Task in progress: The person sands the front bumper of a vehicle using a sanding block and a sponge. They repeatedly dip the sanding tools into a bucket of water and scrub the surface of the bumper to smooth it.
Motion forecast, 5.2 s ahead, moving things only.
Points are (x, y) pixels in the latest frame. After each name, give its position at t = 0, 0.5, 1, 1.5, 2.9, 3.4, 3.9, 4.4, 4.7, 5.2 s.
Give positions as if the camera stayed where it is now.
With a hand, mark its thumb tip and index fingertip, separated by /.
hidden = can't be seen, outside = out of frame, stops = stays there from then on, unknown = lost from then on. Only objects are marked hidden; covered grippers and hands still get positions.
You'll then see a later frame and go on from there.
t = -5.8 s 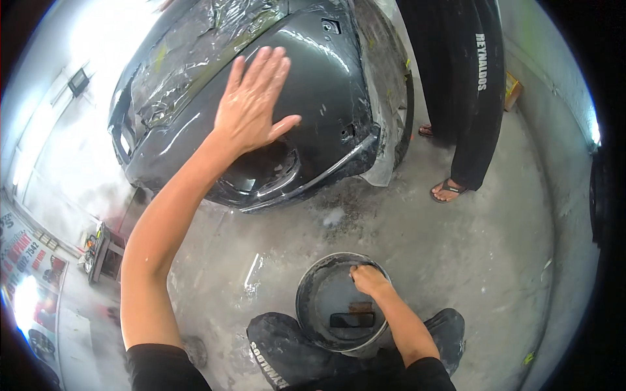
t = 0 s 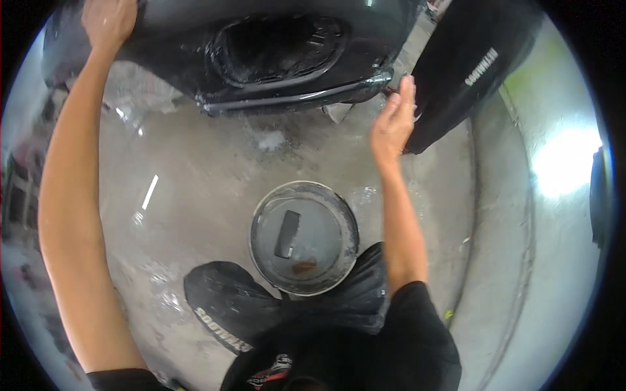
dark sandpaper pad with yellow sponge: (396, 94) (336, 94) (313, 100) (361, 89) hidden (304, 216) (298, 220) hidden hidden hidden
right hand: (395, 94)/(405, 77) (331, 76)/(352, 80) (305, 82)/(337, 81) (332, 71)/(362, 70) (334, 179)/(340, 170) (299, 237)/(296, 222) (284, 228)/(282, 221) (269, 230)/(266, 224) (280, 240)/(279, 235) (289, 230)/(288, 226)

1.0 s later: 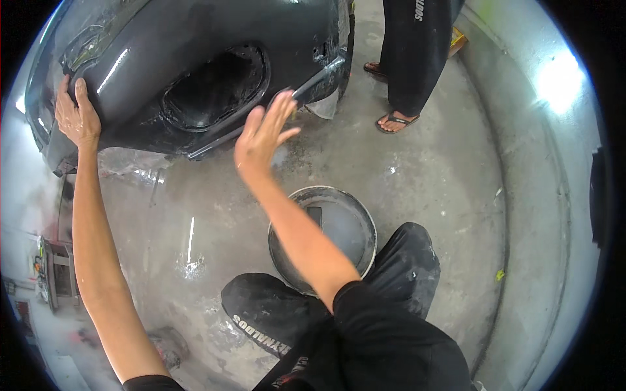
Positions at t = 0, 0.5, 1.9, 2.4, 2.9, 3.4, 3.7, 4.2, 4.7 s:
dark sandpaper pad with yellow sponge: (274, 114) (317, 84) hidden (327, 217) (323, 222) hidden hidden hidden (234, 105)
left hand: (79, 79)/(67, 74) (78, 81)/(67, 75) (162, 129)/(129, 140) (293, 207)/(284, 212) (237, 192)/(247, 188) (203, 132)/(221, 110) (193, 160)/(217, 136) (289, 196)/(279, 196) (287, 202)/(282, 210)
right hand: (259, 103)/(290, 88) (281, 81)/(311, 66) (337, 174)/(342, 164) (327, 238)/(321, 225) (311, 234)/(308, 228) (297, 240)/(293, 234) (313, 245)/(311, 241) (317, 234)/(316, 231) (268, 120)/(230, 125)

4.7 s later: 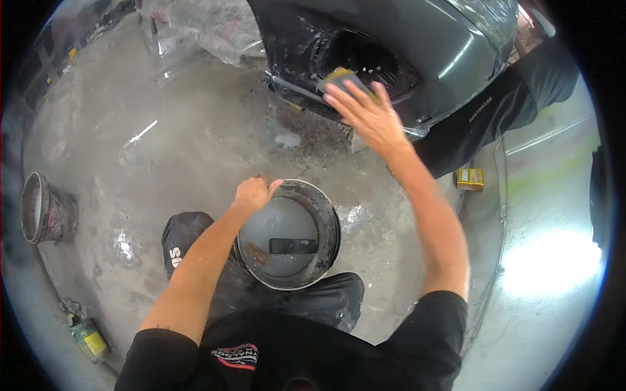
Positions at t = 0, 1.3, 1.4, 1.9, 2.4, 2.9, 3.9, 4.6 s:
dark sandpaper pad with yellow sponge: (344, 85) (298, 53) (314, 10) (303, 64) (292, 34) (295, 4) (303, 72) (279, 221)
right hand: (349, 119)/(329, 94) (297, 86)/(280, 57) (292, 46)/(281, 11) (294, 102)/(281, 67) (281, 77)/(267, 40) (280, 40)/(264, 9) (303, 103)/(286, 77) (272, 227)/(272, 215)

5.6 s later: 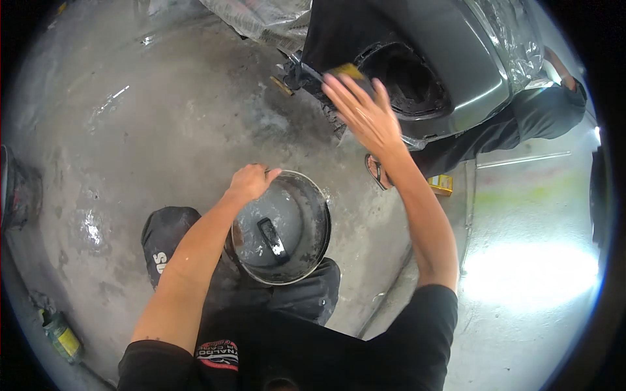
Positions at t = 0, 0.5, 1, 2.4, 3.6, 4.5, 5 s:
dark sandpaper pad with yellow sponge: (349, 79) (341, 40) (361, 62) outside (334, 12) (359, 82) (378, 99)
right hand: (341, 113)/(324, 83) (317, 82)/(311, 46) (327, 97)/(335, 58) (340, 38)/(342, 0) (303, 56)/(308, 15) (353, 110)/(339, 86) (369, 126)/(360, 101)

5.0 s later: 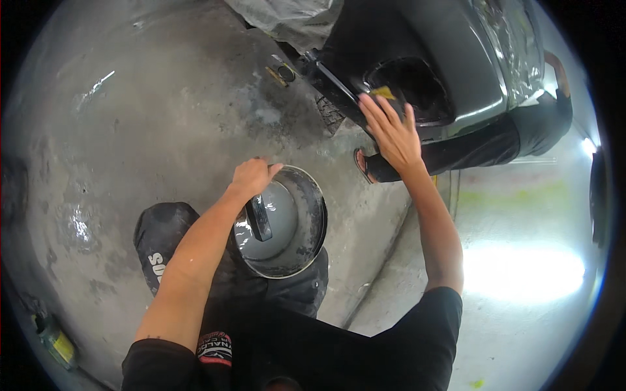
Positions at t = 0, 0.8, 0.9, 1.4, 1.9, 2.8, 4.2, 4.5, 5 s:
dark sandpaper pad with yellow sponge: (381, 102) (273, 197) (244, 193) (304, 179) (401, 130) (417, 126) (398, 128) (408, 134) (466, 124)
left hand: (280, 165)/(263, 168) (270, 165)/(252, 164) (265, 162)/(248, 160) (261, 159)/(244, 158) (241, 165)/(232, 158) (252, 158)/(235, 155) (249, 159)/(233, 158) (261, 161)/(243, 161) (261, 160)/(241, 161)
right hand: (371, 127)/(363, 103) (269, 205)/(272, 193) (243, 194)/(247, 184) (324, 180)/(309, 170) (406, 119)/(408, 131) (401, 117)/(419, 127) (402, 133)/(405, 133) (397, 130)/(407, 133) (458, 116)/(463, 121)

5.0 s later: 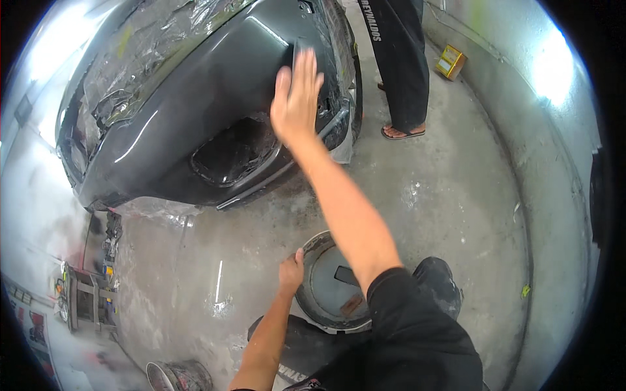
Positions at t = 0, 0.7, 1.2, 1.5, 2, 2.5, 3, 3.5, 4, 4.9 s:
dark sandpaper pad with yellow sponge: (301, 56) (295, 66) (283, 32) (285, 38) (283, 6) (247, 66) (245, 35) (214, 56) (226, 32) (236, 50)
right hand: (279, 75)/(303, 53) (273, 93)/(298, 66) (273, 39)/(293, 23) (265, 53)/(289, 34) (270, 13)/(285, 1) (238, 103)/(252, 61) (247, 56)/(250, 25) (212, 77)/(212, 45) (221, 55)/(218, 18) (237, 71)/(227, 35)

